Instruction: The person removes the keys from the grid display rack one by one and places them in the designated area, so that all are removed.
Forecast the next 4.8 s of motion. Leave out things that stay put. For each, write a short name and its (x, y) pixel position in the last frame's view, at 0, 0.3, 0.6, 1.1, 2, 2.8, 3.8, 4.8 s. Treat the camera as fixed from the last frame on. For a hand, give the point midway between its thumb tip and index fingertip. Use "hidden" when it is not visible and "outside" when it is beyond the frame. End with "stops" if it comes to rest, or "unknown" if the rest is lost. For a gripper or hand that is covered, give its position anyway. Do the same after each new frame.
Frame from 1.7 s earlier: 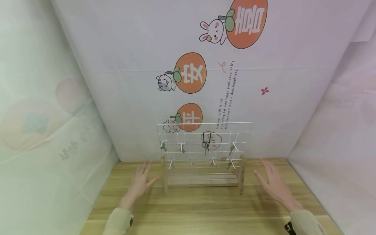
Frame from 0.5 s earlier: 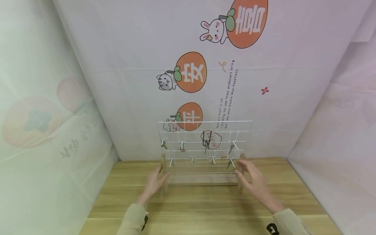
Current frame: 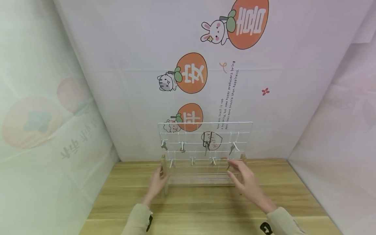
right hand: (232, 167) (225, 166) (215, 164) (201, 161) (177, 160) (168, 150) stops

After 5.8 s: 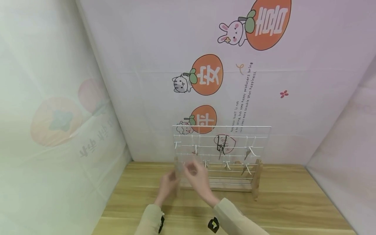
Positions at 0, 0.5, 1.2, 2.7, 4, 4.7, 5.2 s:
silver key: (180, 168) (187, 186) (189, 202) (188, 207) stops
right hand: (187, 168) (194, 183) (195, 199) (194, 203) (199, 186) (200, 160) (202, 150)

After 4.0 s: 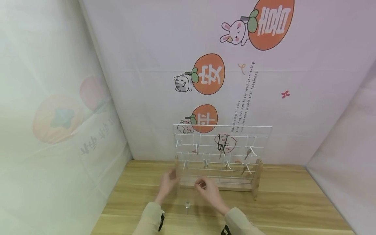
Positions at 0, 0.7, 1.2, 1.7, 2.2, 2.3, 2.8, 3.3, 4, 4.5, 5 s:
silver key: (196, 151) (196, 151) (196, 151) (196, 151) (195, 151) (195, 151) (195, 154) (195, 157) (195, 173) (194, 191) (195, 201)
right hand: (199, 185) (201, 160) (202, 149) (201, 149) (200, 149) (200, 149) (201, 152) (200, 155) (201, 170) (201, 189) (201, 198)

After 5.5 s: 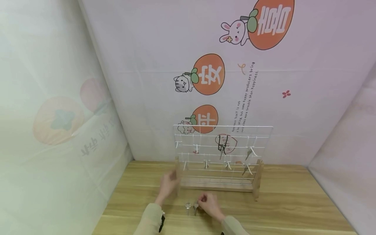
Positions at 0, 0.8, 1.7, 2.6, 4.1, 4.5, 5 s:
right hand: (202, 203) (201, 202) (202, 203) (211, 189) (229, 150) (229, 150) (229, 153)

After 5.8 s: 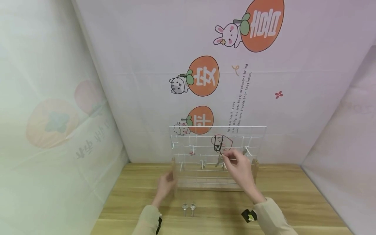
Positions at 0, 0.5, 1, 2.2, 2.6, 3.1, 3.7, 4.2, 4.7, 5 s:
silver key: (219, 161) (216, 169) (209, 183) (201, 206) stops
right hand: (227, 157) (223, 166) (214, 181) (206, 200) (205, 202) (204, 201) (205, 201) (210, 196) (218, 186) (227, 179)

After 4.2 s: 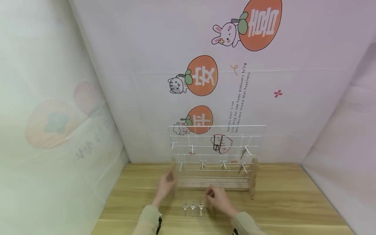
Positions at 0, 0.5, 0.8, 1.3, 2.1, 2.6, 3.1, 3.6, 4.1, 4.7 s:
silver key: (244, 152) (244, 152) (244, 152) (244, 152) (244, 152) (243, 152) (245, 154) (247, 156) (248, 160) (249, 165)
right hand: (210, 196) (218, 186) (226, 179) (239, 167) (253, 151) (251, 150) (251, 151) (253, 154) (256, 157) (255, 162)

